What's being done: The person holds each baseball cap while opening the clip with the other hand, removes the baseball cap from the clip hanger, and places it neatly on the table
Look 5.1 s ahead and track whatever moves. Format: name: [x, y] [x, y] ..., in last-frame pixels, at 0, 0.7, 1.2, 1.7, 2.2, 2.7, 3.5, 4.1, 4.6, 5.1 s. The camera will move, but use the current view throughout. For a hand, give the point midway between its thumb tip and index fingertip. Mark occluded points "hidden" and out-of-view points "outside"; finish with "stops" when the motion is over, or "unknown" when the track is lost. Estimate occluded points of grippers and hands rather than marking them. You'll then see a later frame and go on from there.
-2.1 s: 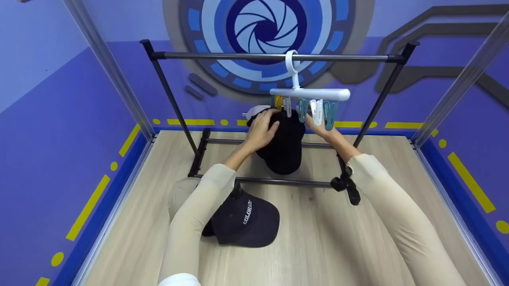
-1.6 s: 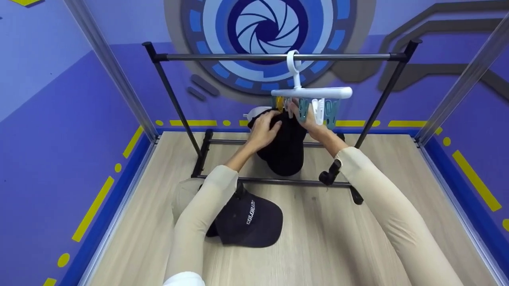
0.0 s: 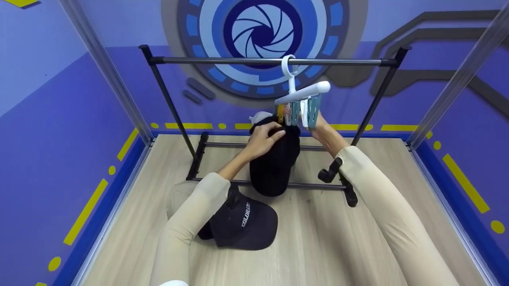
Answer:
plain black baseball cap: [273, 161] [271, 164] [270, 168] [265, 174] [268, 186] [271, 198] [285, 210] [277, 212] [272, 215] [272, 218]
left hand: [287, 135] [287, 137] [284, 141] [281, 145] [281, 157] [283, 170] [284, 179] [266, 188] [254, 194] [246, 198]

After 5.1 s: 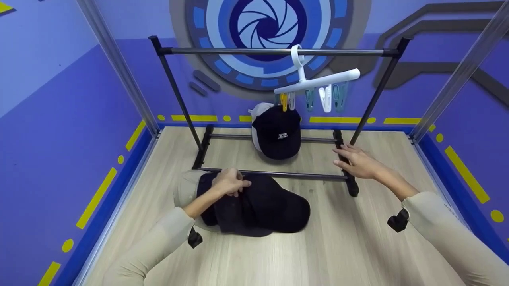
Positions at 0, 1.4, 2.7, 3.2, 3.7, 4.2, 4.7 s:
black cap with white logo: [278, 132] [278, 132] [282, 121] [281, 123] [277, 127] [280, 128] [284, 132]
white clip hanger: [309, 83] [309, 83] [309, 83] [312, 83] [312, 81] [318, 83] [319, 81]
left hand: [250, 186] [255, 168] [280, 116] [282, 120] [285, 123] [288, 127] [291, 126]

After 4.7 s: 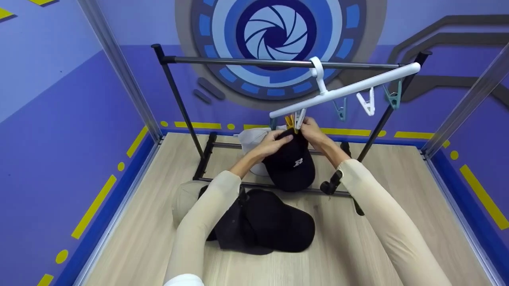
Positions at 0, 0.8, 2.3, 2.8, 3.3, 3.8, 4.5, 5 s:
black cap with white logo: [289, 161] [287, 167] [283, 164] [285, 169] [294, 181] [302, 199] [311, 221] [316, 226]
left hand: [297, 140] [297, 147] [292, 143] [296, 149] [305, 159] [312, 177] [317, 199] [317, 206]
right hand: [296, 127] [299, 124] [330, 142] [337, 147] [340, 152] [345, 155] [354, 151] [356, 154]

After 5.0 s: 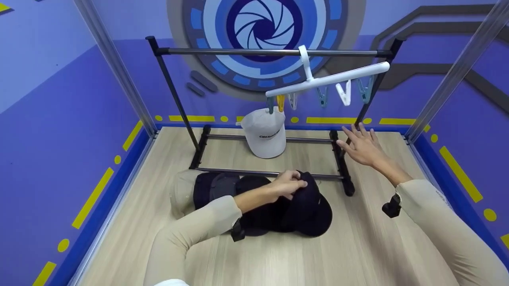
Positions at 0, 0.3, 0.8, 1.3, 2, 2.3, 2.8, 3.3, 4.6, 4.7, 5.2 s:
white baseball cap: [265, 132] [265, 132] [265, 132] [265, 132] [265, 132] [265, 132] [265, 132] [272, 92] [277, 88] stops
white clip hanger: [315, 83] [315, 83] [315, 83] [315, 83] [315, 83] [315, 83] [315, 83] [315, 83] [334, 80] stops
left hand: [307, 186] [298, 187] [287, 190] [278, 193] [274, 190] [274, 181] [264, 137] [271, 108] [280, 105] [281, 105] [283, 111]

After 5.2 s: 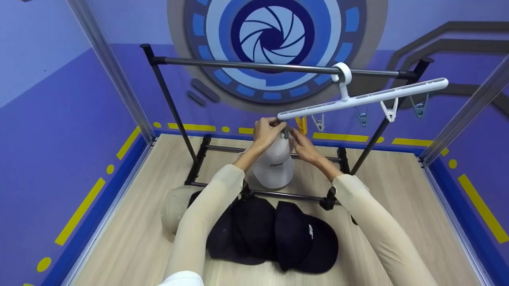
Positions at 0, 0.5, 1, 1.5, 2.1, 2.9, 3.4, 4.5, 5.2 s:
white baseball cap: [274, 162] [276, 164] [282, 160] [280, 159] [277, 158] [289, 161] [305, 166] [321, 173] [347, 201]
white clip hanger: [349, 102] [350, 104] [351, 105] [347, 107] [344, 107] [330, 104] [306, 100] [298, 100] [298, 100]
left hand: [288, 129] [289, 128] [290, 127] [286, 121] [283, 118] [267, 109] [247, 107] [234, 139] [222, 167]
right hand: [290, 135] [292, 138] [295, 137] [293, 135] [290, 134] [299, 140] [311, 142] [338, 149] [362, 173]

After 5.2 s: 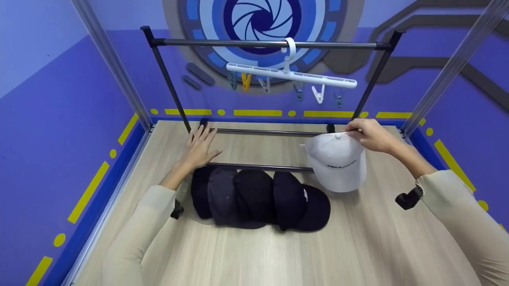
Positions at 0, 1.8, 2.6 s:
white baseball cap: [336, 161] [343, 201] [323, 209]
left hand: [222, 142] [218, 152] [218, 154]
right hand: [348, 137] [344, 174] [307, 181]

